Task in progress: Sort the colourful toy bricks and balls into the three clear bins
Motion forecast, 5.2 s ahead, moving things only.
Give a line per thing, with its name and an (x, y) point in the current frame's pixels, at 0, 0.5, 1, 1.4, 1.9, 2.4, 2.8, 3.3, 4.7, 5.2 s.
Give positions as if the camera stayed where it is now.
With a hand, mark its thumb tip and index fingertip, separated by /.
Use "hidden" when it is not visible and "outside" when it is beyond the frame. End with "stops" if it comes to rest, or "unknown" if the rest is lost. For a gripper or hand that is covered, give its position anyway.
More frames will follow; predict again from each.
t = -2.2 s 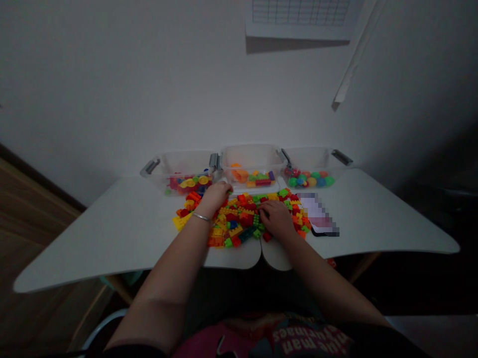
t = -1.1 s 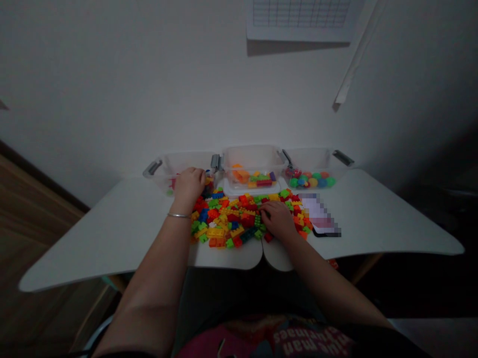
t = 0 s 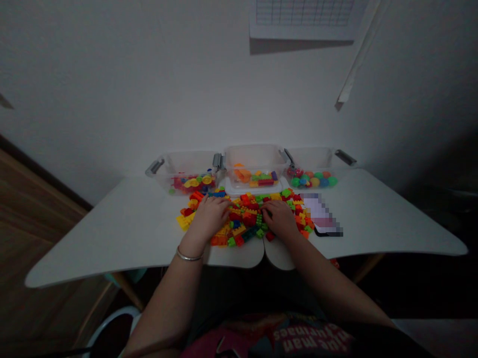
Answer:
long yellow toy brick: hidden (227, 202) (227, 202) (226, 203) (218, 185) (200, 173) (194, 167) (198, 170) (201, 179) (201, 179)
left hand: (227, 212)/(232, 206) (223, 210)/(227, 206) (222, 209)/(227, 206) (223, 206)/(227, 198) (211, 191)/(211, 192) (194, 178)/(194, 180) (191, 174)/(190, 167) (205, 184)/(199, 167) (236, 210)/(239, 207) (247, 213)/(254, 212)

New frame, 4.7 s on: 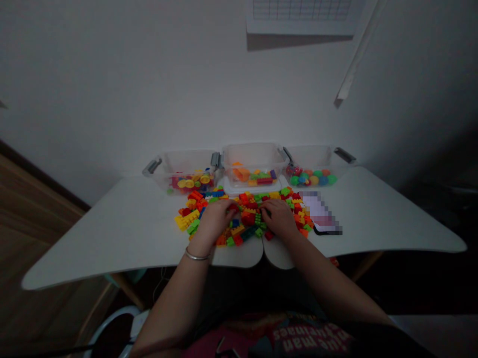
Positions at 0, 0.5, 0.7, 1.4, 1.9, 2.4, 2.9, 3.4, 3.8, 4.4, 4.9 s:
left hand: (234, 210)/(237, 207) (245, 212)/(253, 211) (249, 212)/(258, 211) (232, 212)/(235, 210) (237, 211)/(236, 210) (198, 171)/(195, 165) (196, 174)/(198, 174) (199, 178)/(199, 168) (231, 200)/(235, 196) (237, 208)/(237, 204) (236, 207)/(237, 204)

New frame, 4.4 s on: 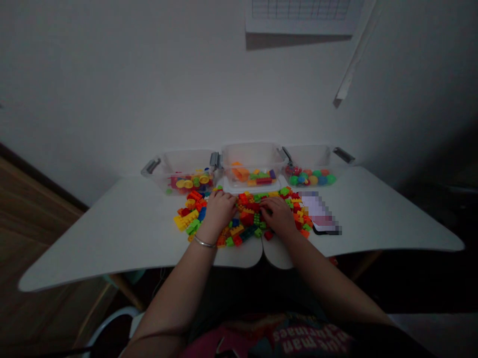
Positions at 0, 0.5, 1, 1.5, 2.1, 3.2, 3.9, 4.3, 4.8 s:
small pale toy piece: hidden hidden hidden (231, 192) (188, 164) hidden hidden hidden hidden
left hand: (236, 208)/(236, 204) (236, 207)/(236, 204) (233, 207)/(233, 203) (232, 193)/(230, 189) (188, 166)/(191, 163) (195, 183)/(195, 174) (220, 216)/(224, 215) (232, 209)/(233, 204) (212, 209)/(215, 207)

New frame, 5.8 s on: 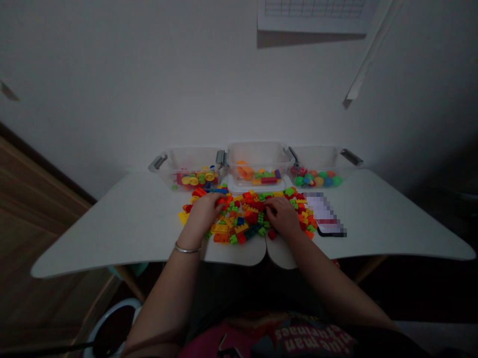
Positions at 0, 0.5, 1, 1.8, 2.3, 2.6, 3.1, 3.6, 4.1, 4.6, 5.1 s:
orange toy brick: (223, 202) (240, 207) (240, 207) (240, 207) hidden hidden hidden hidden hidden hidden hidden
small lime green toy brick: hidden hidden hidden (226, 201) (198, 161) (197, 168) hidden hidden hidden hidden hidden
small lime green toy brick: hidden hidden hidden hidden hidden hidden hidden hidden hidden (227, 193) (197, 158)
left hand: (222, 204)/(224, 199) (229, 204)/(239, 194) (218, 209)/(216, 212) (222, 202)/(222, 205) (194, 164)/(194, 164) (193, 167)/(192, 167) (201, 170)/(202, 165) (226, 208)/(229, 207) (225, 207)/(226, 209) (226, 193)/(224, 191) (198, 160)/(193, 158)

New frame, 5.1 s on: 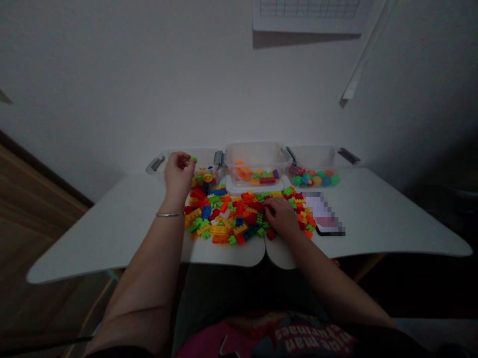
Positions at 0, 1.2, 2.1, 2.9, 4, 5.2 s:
left hand: (194, 161)/(189, 159) (204, 194)/(205, 192) (211, 206)/(210, 204) (210, 206)/(209, 205) (195, 170)/(197, 167) (211, 204)/(213, 203)

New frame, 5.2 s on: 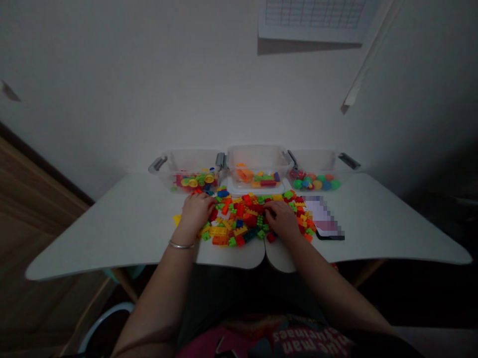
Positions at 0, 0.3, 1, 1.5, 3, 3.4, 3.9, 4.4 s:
small red toy piece: (214, 215) (214, 215) (214, 215) (214, 215) (214, 215) (216, 210) (215, 207) (192, 168)
left hand: (213, 205)/(215, 204) (213, 206)/(217, 205) (213, 204)/(214, 203) (193, 171)/(192, 171) (210, 211)/(213, 215) (212, 211)/(215, 212) (216, 208)/(214, 205) (196, 173)/(194, 168)

